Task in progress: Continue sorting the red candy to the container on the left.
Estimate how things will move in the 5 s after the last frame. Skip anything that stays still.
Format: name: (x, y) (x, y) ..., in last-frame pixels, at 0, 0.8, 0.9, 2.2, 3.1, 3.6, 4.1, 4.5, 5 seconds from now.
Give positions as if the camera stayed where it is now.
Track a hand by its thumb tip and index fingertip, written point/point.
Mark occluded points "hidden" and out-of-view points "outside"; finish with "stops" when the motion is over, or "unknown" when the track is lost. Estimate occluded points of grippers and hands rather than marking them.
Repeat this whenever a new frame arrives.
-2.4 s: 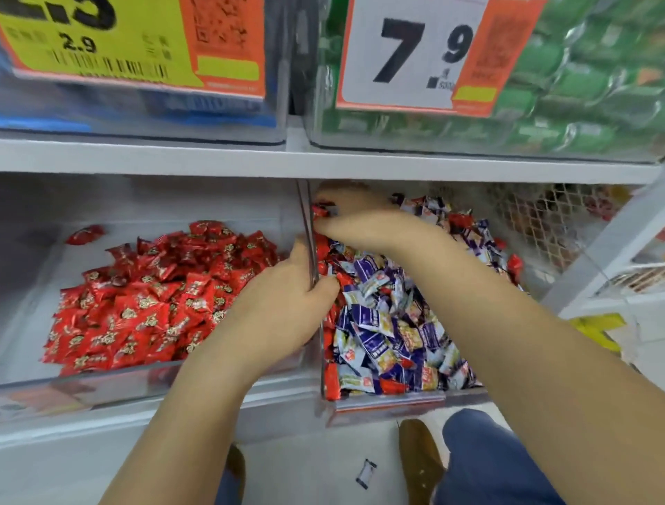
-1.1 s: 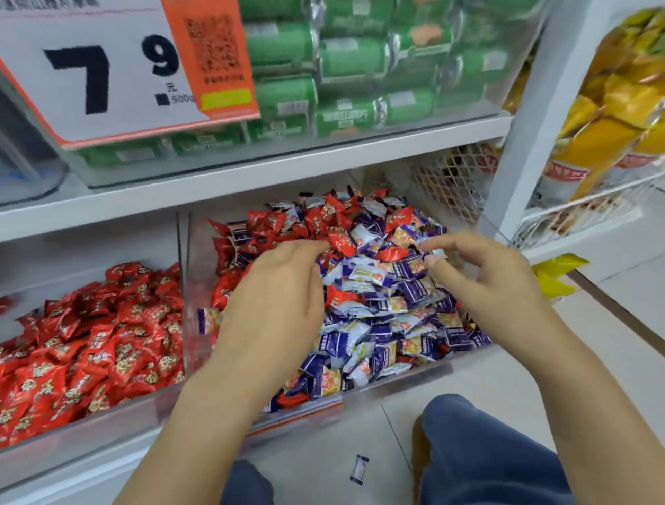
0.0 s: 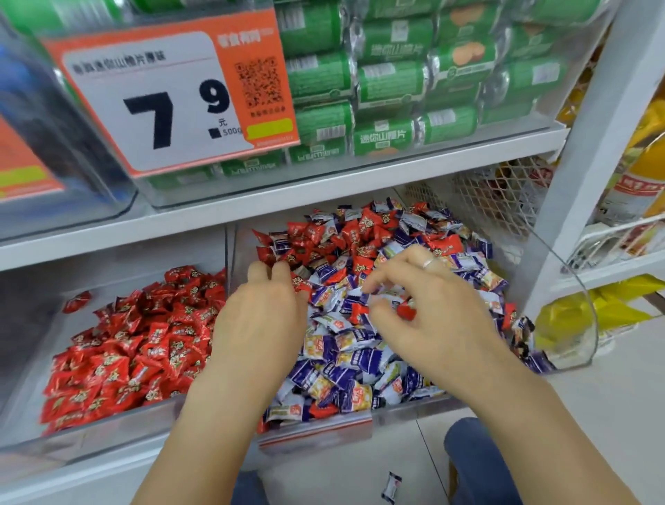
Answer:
bunch of red wrapped candies: hidden (319, 263) (327, 269) (327, 286) (328, 283) (290, 271) (294, 262) (435, 220) (433, 247)
bunch of red wrapped candies: (406, 310) (455, 255) (485, 254) (496, 288) (430, 276) (370, 290) (543, 261) (497, 279) (458, 265)
left hand: (308, 276)/(284, 252) (338, 255)/(321, 244) (354, 254)/(332, 258) (357, 286)/(386, 251) (344, 281)/(345, 263) (310, 267)/(304, 266) (326, 256)/(299, 270) (461, 215)/(443, 210) (442, 244)/(431, 254)
right hand: (368, 292)/(355, 292) (439, 246)/(439, 246) (466, 246)/(457, 247) (463, 268)/(445, 252) (404, 261)/(390, 265) (374, 289)/(358, 261) (513, 230)/(513, 247) (484, 272)/(489, 265) (457, 250)/(462, 237)

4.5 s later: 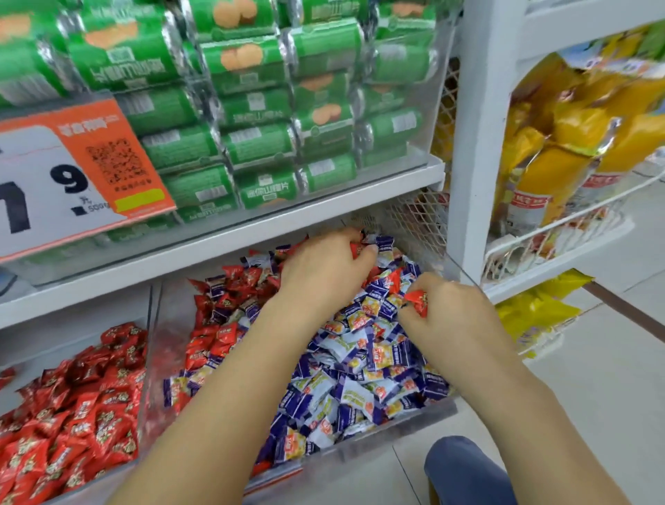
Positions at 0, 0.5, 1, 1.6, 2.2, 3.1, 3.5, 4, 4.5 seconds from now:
bunch of red wrapped candies: (356, 251) (362, 275) (291, 282) outside hidden hidden hidden hidden hidden
bunch of red wrapped candies: (417, 301) (385, 290) (374, 275) (17, 388) hidden hidden hidden hidden hidden
bunch of red wrapped candies: hidden hidden hidden hidden hidden hidden hidden (304, 315) (321, 311)
left hand: (376, 244)/(364, 240) (369, 271)/(363, 281) (283, 289)/(289, 286) outside (76, 370)/(84, 343) (182, 371)/(156, 303) (146, 371)/(141, 292) (263, 331)/(259, 292) (279, 335)/(269, 330)
right hand: (403, 296)/(409, 288) (380, 277)/(387, 263) (369, 269)/(364, 265) outside/(33, 374) (216, 355)/(209, 354) (168, 313)/(183, 333) (253, 358)/(253, 357) (305, 318)/(294, 296) (316, 311)/(299, 293)

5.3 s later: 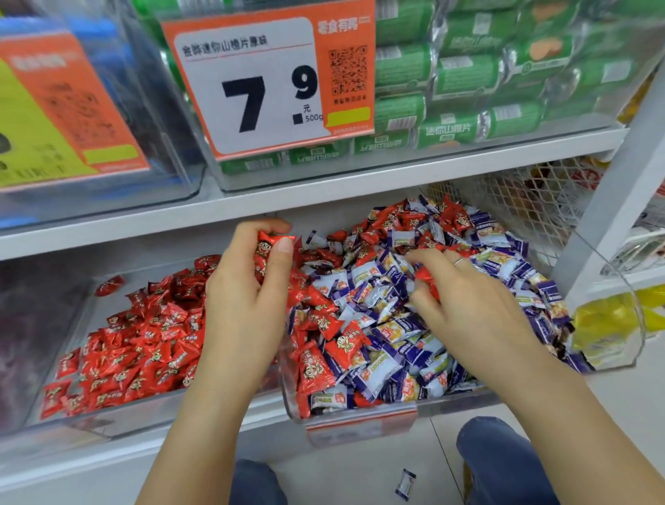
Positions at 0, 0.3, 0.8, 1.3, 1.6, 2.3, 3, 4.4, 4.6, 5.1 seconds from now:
bunch of red wrapped candies: (272, 250) (214, 269) hidden hidden hidden hidden hidden hidden hidden hidden
bunch of red wrapped candies: (426, 279) (438, 280) (380, 321) (372, 326) (412, 314) (343, 376) (436, 304) hidden hidden hidden
bunch of red wrapped candies: hidden hidden (310, 368) (307, 299) (350, 332) hidden hidden (104, 299) hidden hidden
left hand: (288, 237)/(297, 232) (205, 237)/(219, 236) (254, 261)/(262, 250) (347, 358)/(331, 286) (345, 350)/(336, 327) (323, 309)/(309, 288) (357, 295)/(331, 300) (116, 296)/(118, 275) (129, 287)/(147, 270) (278, 296)/(278, 270)
right hand: (412, 276)/(402, 248) (416, 277)/(414, 272) (347, 321)/(321, 299) (336, 339)/(339, 313) (372, 325)/(380, 305) (303, 389)/(315, 335) (409, 303)/(417, 282) (128, 297)/(164, 284) (222, 284)/(227, 283) (300, 389)/(299, 371)

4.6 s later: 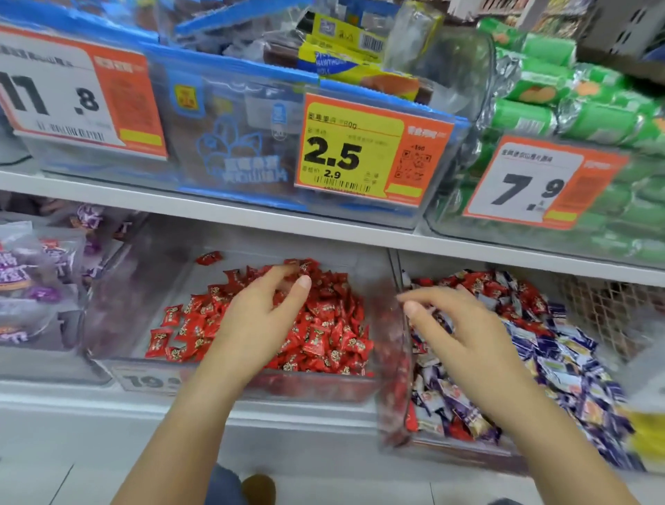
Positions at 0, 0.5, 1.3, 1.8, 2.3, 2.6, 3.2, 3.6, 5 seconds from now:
left hand: (307, 276)/(307, 264) (419, 322)/(401, 298) (429, 311)/(419, 284) (412, 299)/(411, 277) (408, 301)/(397, 270) (408, 303)/(390, 277) (507, 333)/(491, 295) (487, 293)/(494, 291) (512, 322)/(503, 291)
right hand: (407, 301)/(391, 299) (409, 406)/(400, 391) (551, 340)/(527, 321) (393, 400)/(388, 381) (446, 339)/(447, 320) (543, 333)/(520, 324) (537, 345)/(537, 306) (650, 333)/(609, 323) (527, 312)/(543, 283)

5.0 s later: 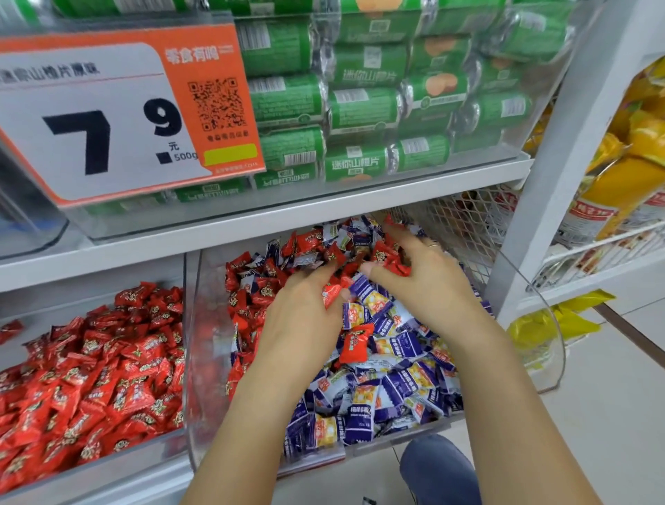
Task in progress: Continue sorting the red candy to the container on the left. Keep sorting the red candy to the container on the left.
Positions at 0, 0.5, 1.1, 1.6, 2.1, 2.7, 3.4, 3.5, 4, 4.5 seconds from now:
bunch of red wrapped candies: (332, 293) (331, 300) (186, 306) outside hidden hidden hidden hidden hidden hidden
bunch of red wrapped candies: (389, 257) (406, 268) (377, 279) (68, 361) hidden hidden hidden hidden hidden hidden
bunch of red wrapped candies: hidden hidden hidden hidden hidden hidden hidden (304, 302) (434, 260) (461, 298)
left hand: (347, 282)/(336, 247) (340, 294)/(338, 268) (215, 307)/(221, 308) (31, 337)/(32, 335) (92, 326)/(109, 307) (210, 340)/(216, 305) (209, 336)/(195, 285) (211, 337)/(198, 285) (272, 302)/(274, 270) (381, 277)/(381, 242)
right hand: (362, 264)/(380, 221) (388, 269)/(380, 247) (354, 282)/(352, 273) outside/(30, 315) (255, 295)/(239, 286) (228, 445)/(227, 368) (270, 337)/(260, 313) (300, 306)/(291, 285) (412, 255)/(408, 250) (440, 294)/(433, 276)

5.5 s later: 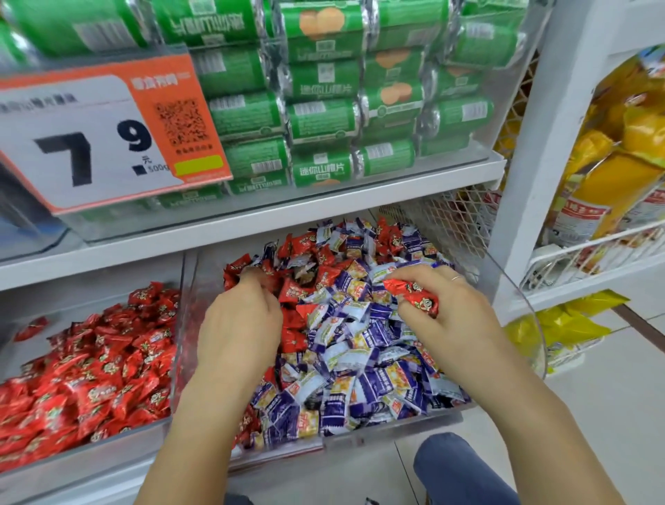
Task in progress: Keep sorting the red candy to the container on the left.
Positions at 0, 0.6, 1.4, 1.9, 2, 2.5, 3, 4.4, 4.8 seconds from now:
bunch of red wrapped candies: (412, 296) (405, 297) (110, 332) hidden hidden hidden hidden hidden hidden
bunch of red wrapped candies: (266, 279) (305, 309) (45, 341) hidden hidden hidden hidden hidden hidden
bunch of red wrapped candies: hidden hidden hidden hidden hidden hidden hidden (289, 334) (302, 339)
left hand: (263, 283)/(269, 274) (317, 307)/(305, 293) (69, 320)/(77, 327) (47, 339)/(68, 320) (100, 330)/(117, 310) (205, 360)/(206, 302) (206, 361)/(203, 309) (305, 326)/(284, 318) (303, 348)/(299, 328)
right hand: (396, 298)/(379, 274) (391, 300)/(376, 275) (91, 347)/(62, 309) (178, 316)/(166, 295) (243, 301)/(228, 285) (224, 345)/(227, 279) (245, 355)/(222, 325) (365, 300)/(362, 303) (359, 297)/(358, 300)

